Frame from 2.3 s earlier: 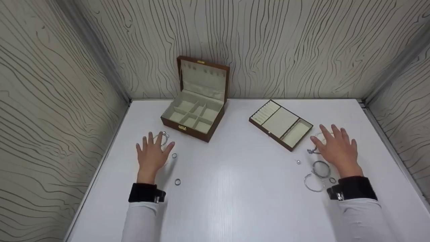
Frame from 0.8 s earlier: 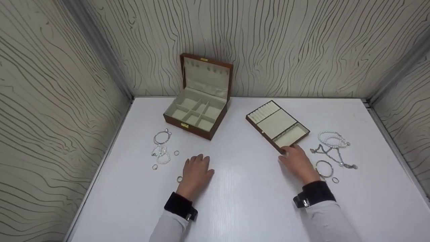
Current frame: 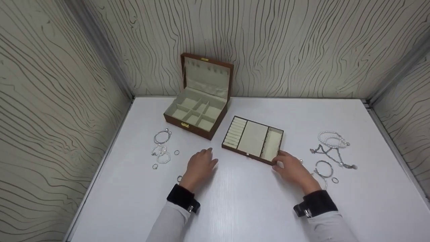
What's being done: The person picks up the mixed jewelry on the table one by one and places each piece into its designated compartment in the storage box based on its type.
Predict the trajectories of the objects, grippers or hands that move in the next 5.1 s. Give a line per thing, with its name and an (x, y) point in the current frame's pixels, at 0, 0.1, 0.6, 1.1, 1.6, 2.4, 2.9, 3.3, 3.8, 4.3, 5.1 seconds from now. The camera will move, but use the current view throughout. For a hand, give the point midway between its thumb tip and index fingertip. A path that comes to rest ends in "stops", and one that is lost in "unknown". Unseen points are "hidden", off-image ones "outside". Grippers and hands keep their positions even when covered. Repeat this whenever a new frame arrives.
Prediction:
brown jewelry tray with cream lining: (253, 139) (252, 140) (248, 143) (244, 149) (243, 155) stops
pearl stud earring: (301, 161) (301, 161) (301, 161) (301, 161) (301, 161) (301, 161) (301, 161) (296, 157) (290, 152) hidden hidden
left hand: (220, 160) (221, 157) (229, 155) (225, 162) (222, 169) stops
right hand: (278, 170) (278, 171) (275, 165) (276, 162) (278, 168) (277, 171) (302, 163) (305, 166) (287, 156) (258, 148) (254, 144)

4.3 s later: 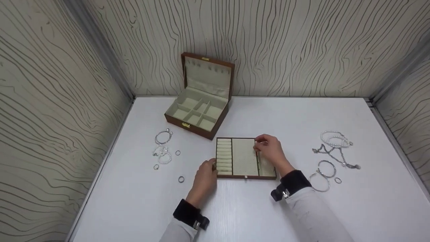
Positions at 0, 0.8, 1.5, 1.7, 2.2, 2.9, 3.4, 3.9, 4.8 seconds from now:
right hand: (260, 148) (255, 144) (252, 147) (252, 146) (272, 149) (349, 168) (349, 169) (348, 171) (328, 158)

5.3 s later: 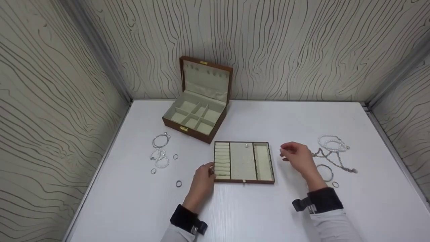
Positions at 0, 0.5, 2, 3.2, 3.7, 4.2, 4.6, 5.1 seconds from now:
pearl stud earring: (281, 151) hidden (250, 145) stops
left hand: (220, 175) (220, 175) (220, 174) (220, 175) (220, 174) (211, 176) (184, 182) (174, 185)
right hand: (286, 154) (261, 149) (253, 150) (269, 153) (275, 162) (275, 166) stops

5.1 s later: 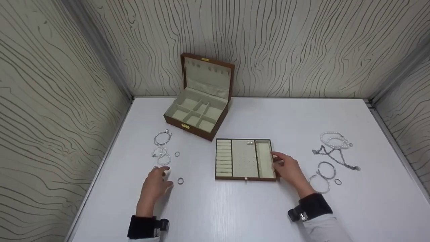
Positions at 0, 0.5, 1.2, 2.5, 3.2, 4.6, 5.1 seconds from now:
dark silver band ring: (180, 181) (180, 180) (182, 177) (218, 169) (223, 171) hidden hidden
left hand: (176, 182) (188, 186) (190, 184) (223, 175) (230, 178) stops

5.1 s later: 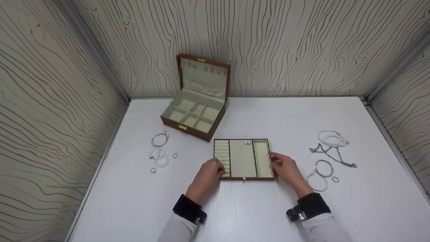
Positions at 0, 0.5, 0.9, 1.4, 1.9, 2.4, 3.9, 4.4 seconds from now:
thin silver ring: (153, 170) (153, 170) (153, 170) (153, 170) hidden hidden (157, 164) (181, 161)
left hand: (229, 178) (228, 178) (229, 178) (212, 176) (168, 168) (157, 171) (165, 171) (191, 166)

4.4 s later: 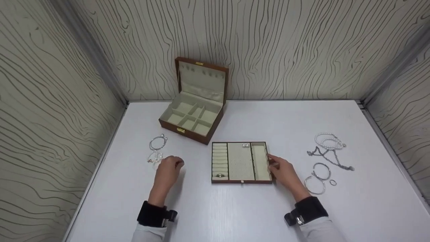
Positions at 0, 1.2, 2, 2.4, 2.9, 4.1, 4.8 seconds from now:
thin silver ring: (179, 164) (221, 171) hidden hidden hidden (220, 172) (220, 172)
left hand: (189, 170) (228, 176) (227, 177) (226, 177) (223, 175) (179, 164) (181, 168)

